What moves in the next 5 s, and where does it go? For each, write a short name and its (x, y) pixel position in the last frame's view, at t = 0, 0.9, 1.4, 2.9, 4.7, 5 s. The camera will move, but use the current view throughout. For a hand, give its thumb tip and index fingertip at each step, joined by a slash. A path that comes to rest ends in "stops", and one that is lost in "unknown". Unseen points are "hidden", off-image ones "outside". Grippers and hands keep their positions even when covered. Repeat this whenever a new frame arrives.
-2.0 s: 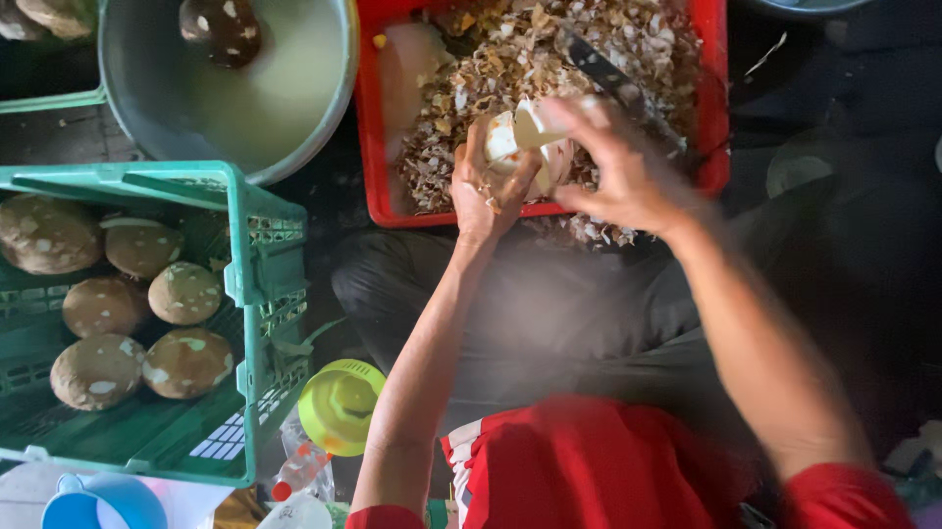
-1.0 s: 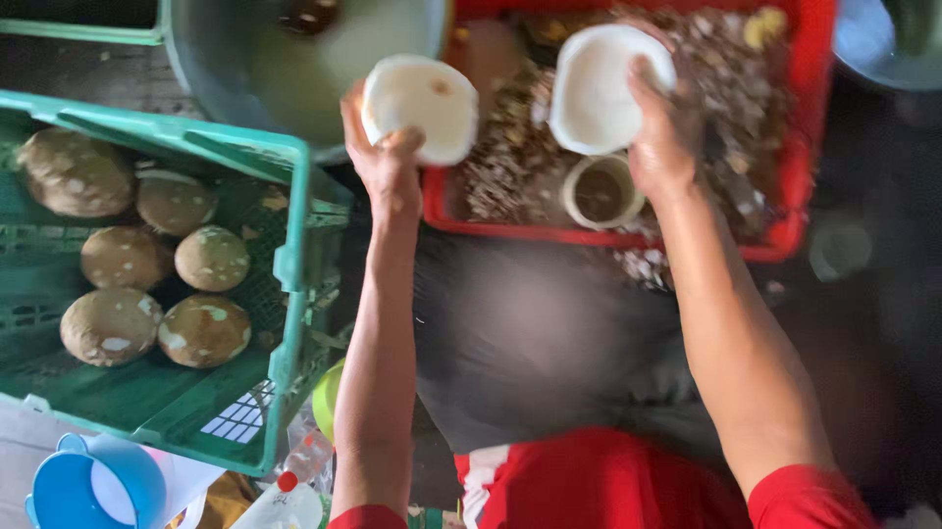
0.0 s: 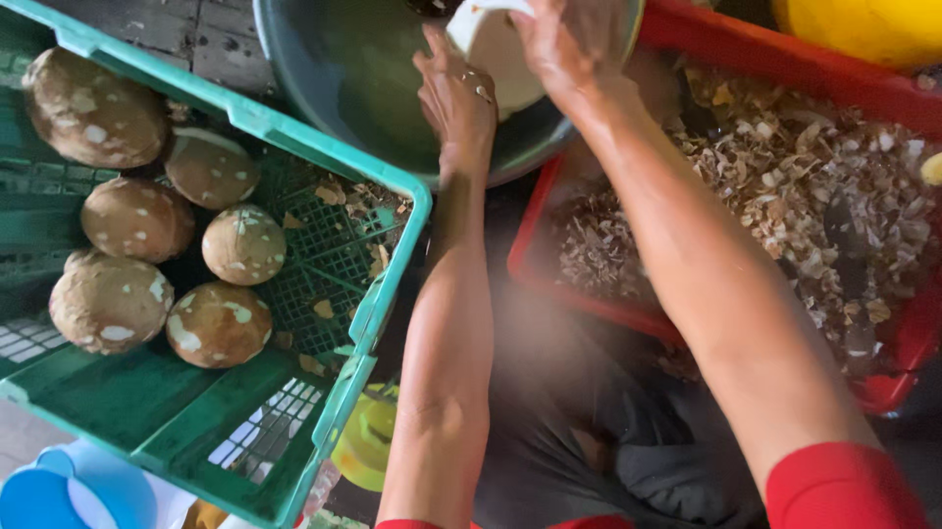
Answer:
peeled white coconut half: (509, 57) (579, 66) (695, 155) (474, 83) hidden hidden
peeled white coconut half: (497, 51) (685, 85) (830, 129) (501, 82) hidden hidden
wet dark brown coconut: (436, 4) (436, 4) (436, 4) (436, 4) outside outside
left hand: (472, 61)/(427, 10) (574, 33)/(568, 21) (690, 134)/(684, 97) (472, 101)/(437, 73) (378, 12)/outside (352, 15)/outside
right hand: (528, 33)/(533, 13) (686, 48)/(689, 12) (901, 109)/outside (500, 86)/(505, 43) outside (892, 196)/(916, 191)

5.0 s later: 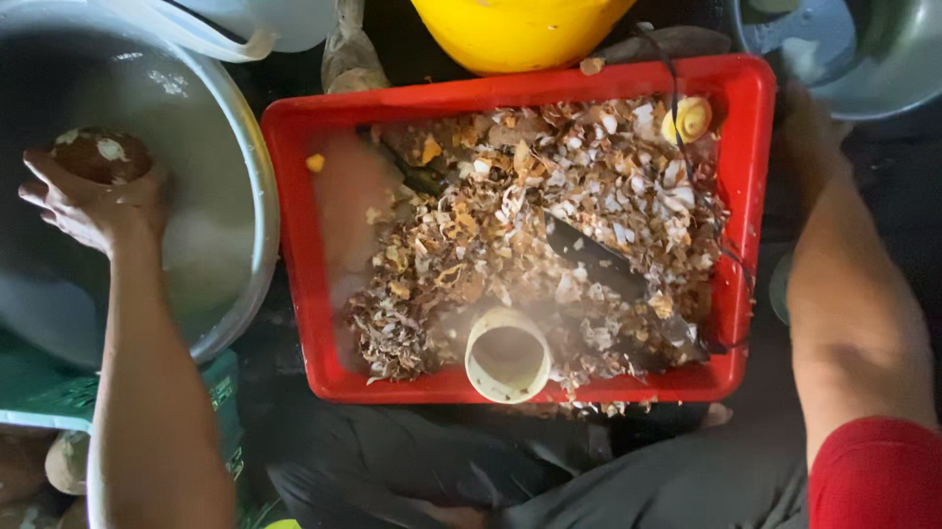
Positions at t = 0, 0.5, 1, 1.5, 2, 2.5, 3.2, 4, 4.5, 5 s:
wet dark brown coconut: (100, 166) (109, 169) (94, 187) (46, 164) (501, 282) (514, 293) (497, 294) (514, 303) (519, 320) (524, 280)
broad dark-bladed knife: (601, 262) (601, 262) (601, 262) (601, 262) (601, 262) (601, 262) (601, 262) (605, 161) (618, 144) (523, 317)
left hand: (165, 166)/(3, 134) (159, 172)/(13, 154) (146, 176)/(50, 172) (119, 184)/(119, 161) (519, 279)/(462, 199) (538, 332)/(473, 199) (530, 339)/(453, 227) (568, 317)/(470, 250) (579, 333)/(469, 253) (564, 307)/(497, 222)
right hand: (758, 95)/(782, 77) (746, 165)/(762, 124) (764, 118)/(783, 96) (766, 201)/(761, 180) (491, 339)/(494, 242) (522, 337)/(527, 218) (503, 335)/(520, 228) (664, 209)/(658, 178) (640, 203)/(672, 164) (588, 339)/(584, 291)

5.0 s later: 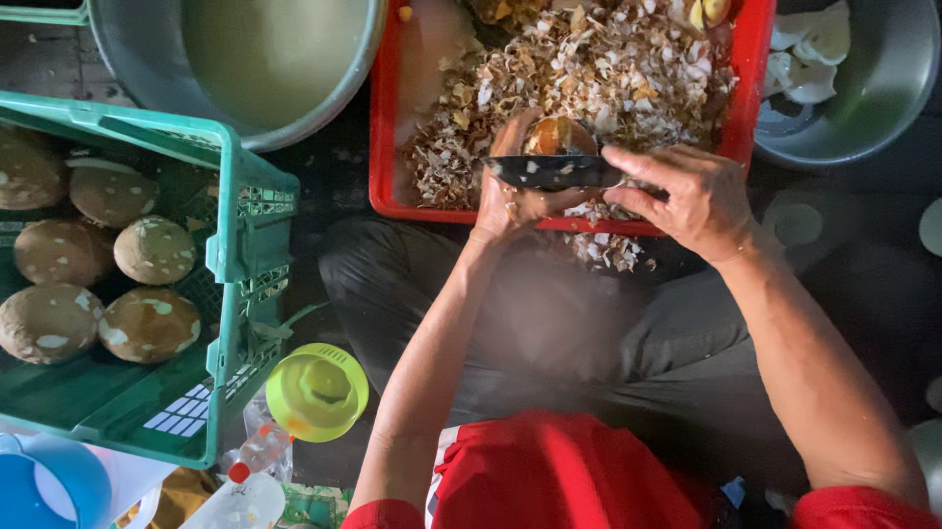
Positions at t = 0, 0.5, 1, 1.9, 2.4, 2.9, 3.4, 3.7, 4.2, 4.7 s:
broad dark-bladed knife: (556, 172) (565, 159) (570, 143) (543, 187) (583, 138) (588, 99) (643, 79) stops
narrow dark peeling knife: hidden hidden hidden hidden hidden hidden (598, 144) (598, 144) (613, 124) (580, 110)
left hand: (586, 194)/(537, 111) (584, 193)/(538, 115) (577, 191)/(542, 112) (571, 191)/(519, 118) (578, 192)/(525, 120) (580, 197)/(528, 113) (575, 199)/(517, 115) (567, 198)/(519, 106) (584, 194)/(534, 109) (579, 186)/(536, 107)
right hand: (609, 199)/(611, 152) (606, 183)/(626, 150) (604, 170)/(623, 144) (586, 194)/(611, 169) (620, 158)/(642, 155) (634, 132)/(650, 129) (663, 160)/(681, 112) (638, 188)/(646, 138) (649, 170)/(660, 116) (601, 139)/(603, 123)

